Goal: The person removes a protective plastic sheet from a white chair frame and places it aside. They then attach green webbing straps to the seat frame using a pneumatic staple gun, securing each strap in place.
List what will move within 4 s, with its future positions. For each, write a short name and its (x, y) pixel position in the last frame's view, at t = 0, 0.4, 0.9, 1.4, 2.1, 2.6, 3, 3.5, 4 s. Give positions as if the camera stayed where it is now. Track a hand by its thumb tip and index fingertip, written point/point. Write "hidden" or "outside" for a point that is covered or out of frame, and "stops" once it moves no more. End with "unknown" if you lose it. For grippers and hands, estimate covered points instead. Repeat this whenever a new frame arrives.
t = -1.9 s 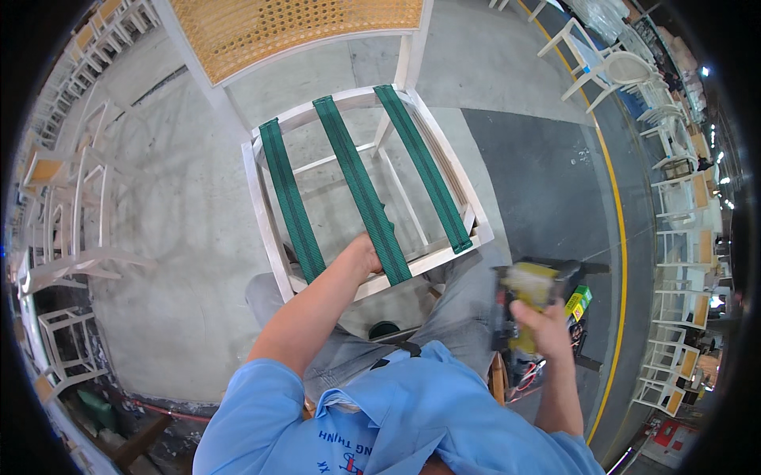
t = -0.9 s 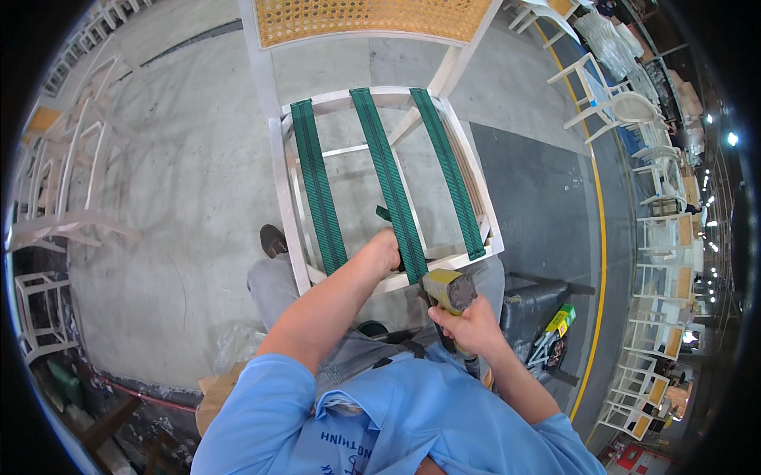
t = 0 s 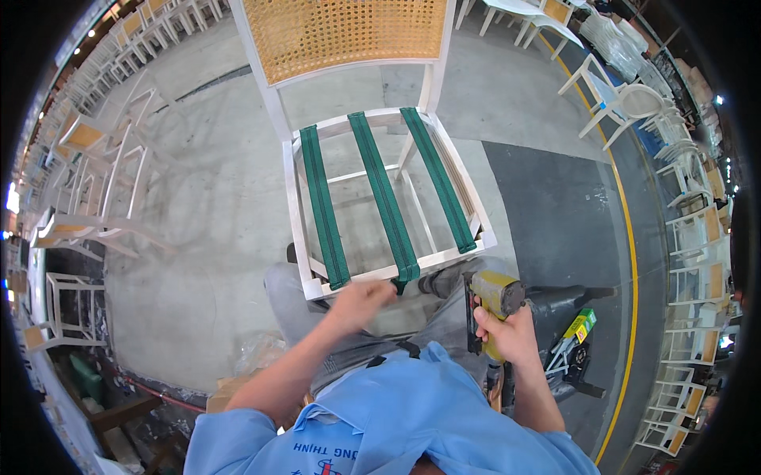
yellow pneumatic staple gun: (493, 304) (484, 301) (430, 271) (414, 267) (545, 287) (559, 324) (551, 325) stops
red and white handled scissors: (528, 385) (528, 385) (528, 385) (528, 385) (528, 385) (528, 385) (531, 390) (548, 366) (461, 256)
short green webbing strap: (401, 283) (412, 298) (382, 257) (369, 251) (383, 269) (386, 283) (373, 290) (367, 255) (372, 241)
left hand: (392, 287)/(390, 283) (419, 307)/(419, 301) (382, 224)/(394, 231) (382, 225)/(390, 235) (392, 251)/(402, 256) (392, 272)/(397, 274) (376, 263)/(386, 264) (360, 238)/(376, 238) (366, 224)/(374, 232)
right hand: (475, 309)/(479, 301) (463, 307)/(465, 300) (428, 288)/(435, 284) (417, 289)/(426, 283) (529, 298)/(529, 292) (548, 312)/(538, 315) (531, 375)/(549, 371) (532, 368)/(545, 351) (453, 275)/(446, 248)

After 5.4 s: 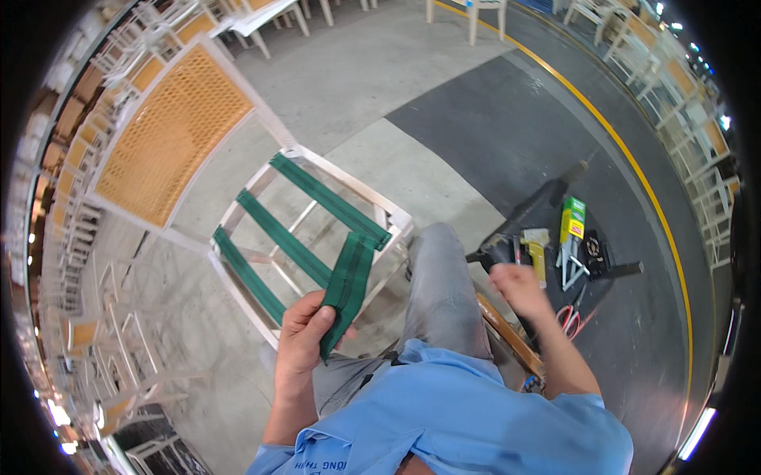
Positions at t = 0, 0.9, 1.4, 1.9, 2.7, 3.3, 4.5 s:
short green webbing strap: (345, 291) (311, 294) (306, 274) (313, 277) (358, 344) (560, 263) hidden
left hand: (328, 309)/(344, 299) (292, 338)/(297, 336) (258, 327)/(266, 331) (267, 331)/(273, 336) (347, 312)/(352, 309) (349, 330)/(352, 315) (266, 224)/(250, 216)
right hand: (492, 276)/(487, 287) (358, 220)/(357, 234) (385, 180)/(394, 187) (390, 181)/(398, 190) (359, 328)/(359, 316) (566, 255)/(570, 246) (337, 229)/(336, 239)

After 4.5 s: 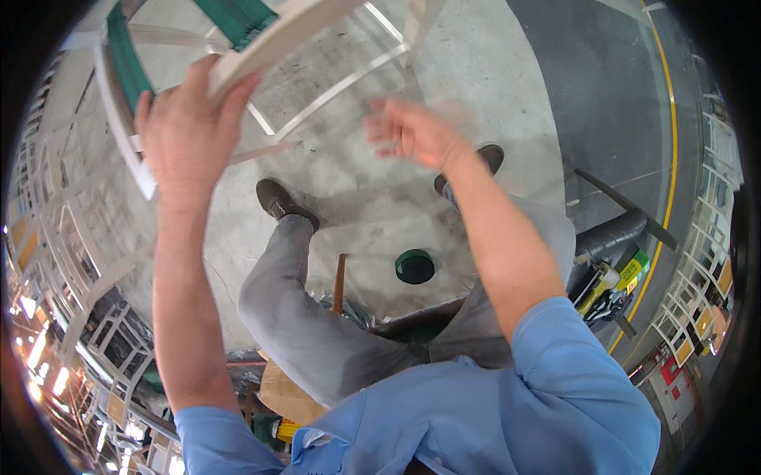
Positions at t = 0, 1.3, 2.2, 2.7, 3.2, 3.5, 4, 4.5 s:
white chair frame with cane back: (226, 53) (229, 45) outside (218, 6) (273, 70) (251, 80) stops
long green webbing strap on a roll: (414, 266) (396, 243) (428, 263) outside hidden outside outside outside
left hand: (249, 85)/(214, 64) (164, 94)/(127, 86) (264, 75)/(225, 89) (361, 252)/(318, 254) (412, 324)/(379, 319) (396, 367)/(383, 352) (352, 471)/(355, 467) (344, 472)/(328, 471)
right hand: (389, 108)/(374, 117) (405, 235)/(423, 248) (426, 247)/(423, 236) (567, 421)/(564, 411) outside outside outside outside

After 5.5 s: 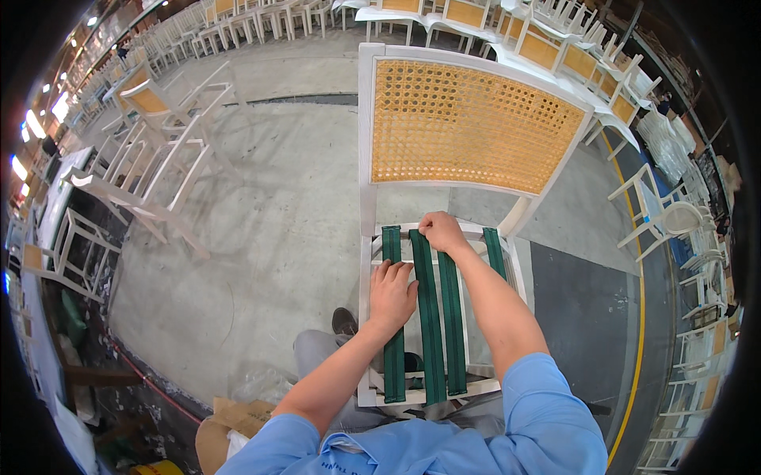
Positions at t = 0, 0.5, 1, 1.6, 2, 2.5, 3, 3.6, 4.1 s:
yellow pneumatic staple gun: (545, 434) (545, 434) (545, 434) (542, 438) (545, 434) (565, 442) (519, 302) (439, 239) (433, 241)
long green webbing strap on a roll: (428, 315) (424, 319) (416, 332) (408, 327) (404, 316) (420, 321) (424, 320) stops
left hand: (413, 282)/(409, 263) (422, 257)/(414, 227) (409, 252)/(407, 227) (418, 249)/(415, 221) (410, 251)/(409, 223) (416, 253)/(412, 225) (421, 254)/(415, 227) (421, 254)/(415, 228) (417, 256)/(406, 243)
right hand: (420, 229)/(420, 229) (417, 224)/(420, 223) (581, 371)/(578, 369) (529, 442)/(541, 446) (531, 441)/(543, 443) (550, 443)/(565, 437) (514, 291)/(512, 282) (423, 218)/(429, 225) (419, 223)/(425, 229)

